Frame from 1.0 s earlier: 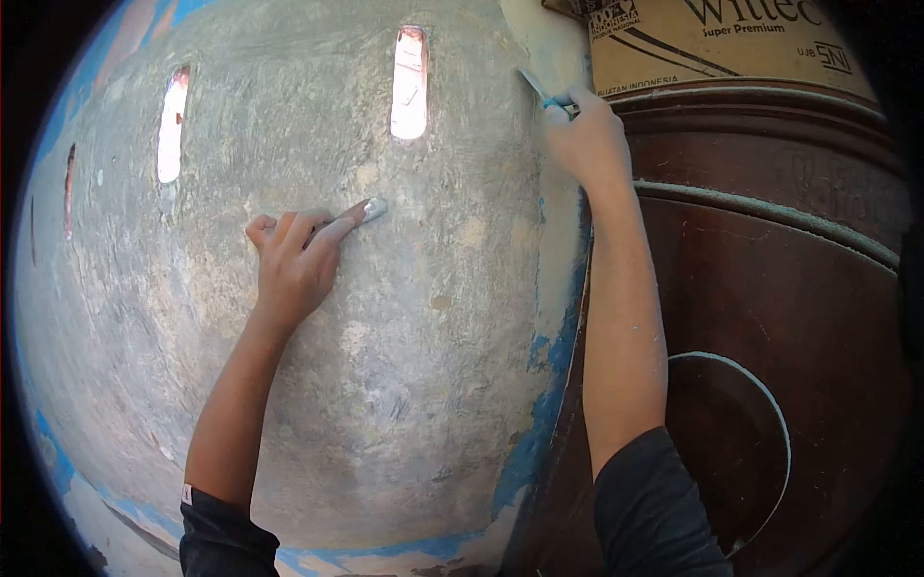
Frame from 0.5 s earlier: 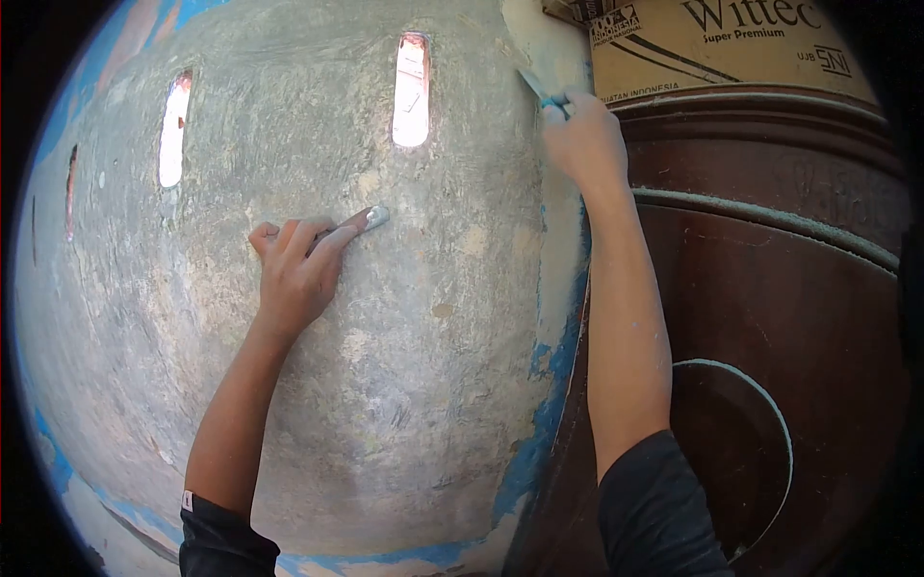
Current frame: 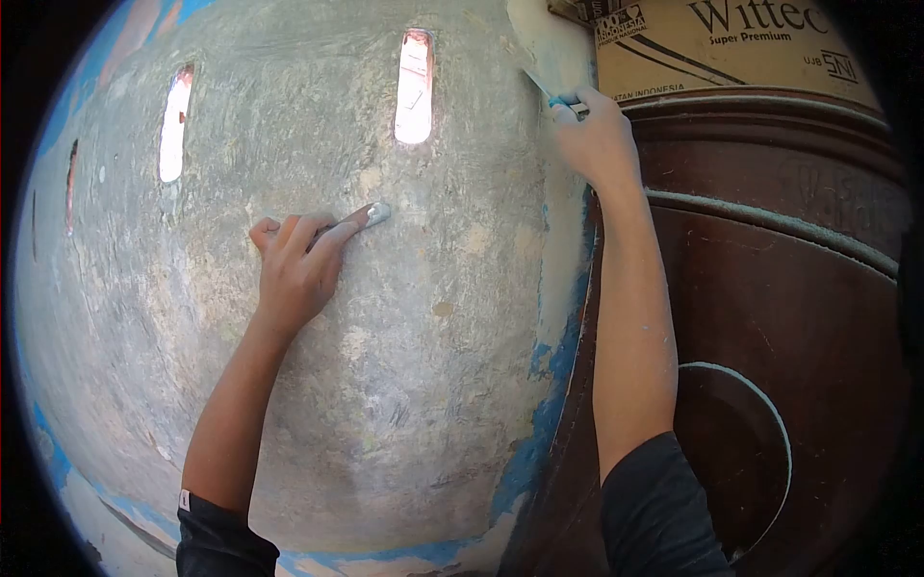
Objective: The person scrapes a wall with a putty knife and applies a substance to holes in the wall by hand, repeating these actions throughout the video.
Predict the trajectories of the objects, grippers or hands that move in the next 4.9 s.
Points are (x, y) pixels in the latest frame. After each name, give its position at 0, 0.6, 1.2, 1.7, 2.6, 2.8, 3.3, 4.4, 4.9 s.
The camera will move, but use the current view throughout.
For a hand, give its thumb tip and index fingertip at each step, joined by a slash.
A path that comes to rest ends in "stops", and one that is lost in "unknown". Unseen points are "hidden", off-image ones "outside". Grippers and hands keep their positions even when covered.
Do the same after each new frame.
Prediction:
blue putty knife: (549, 97) (550, 90) (548, 91) (554, 97) (467, 464) (444, 553) outside (395, 572) (398, 568)
narrow metal scraper with white putty: (354, 222) (354, 220) (354, 218) (352, 219) (349, 414) (345, 481) (321, 527) (313, 519) (323, 511)
left hand: (333, 247)/(358, 218) (333, 245)/(356, 215) (334, 244)/(357, 217) (334, 243)/(356, 214) (340, 432)/(340, 418) (344, 496)/(337, 485) (319, 537)/(321, 530) (305, 525)/(308, 526) (317, 517)/(320, 521)
right hand: (562, 111)/(566, 107) (561, 105)/(565, 101) (561, 104)/(563, 101) (565, 110)/(568, 106) (461, 479)/(471, 465) (444, 559)/(448, 558) outside (395, 575)/(390, 576) (399, 571)/(397, 571)

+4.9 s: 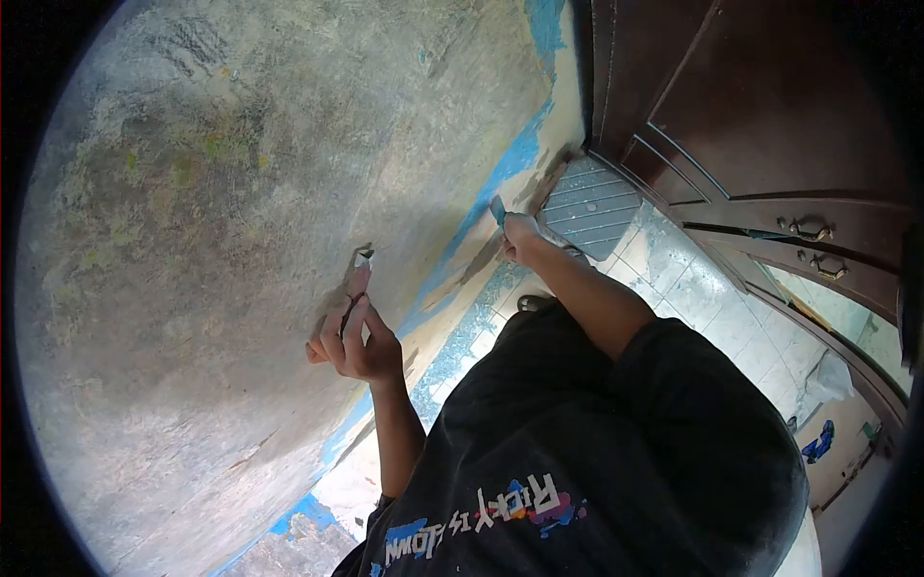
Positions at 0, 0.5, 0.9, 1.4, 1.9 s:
narrow metal scraper with white putty: (357, 283) (368, 262) stops
left hand: (362, 298)/(368, 302) (370, 278)/(380, 285) (370, 278)/(378, 282) stops

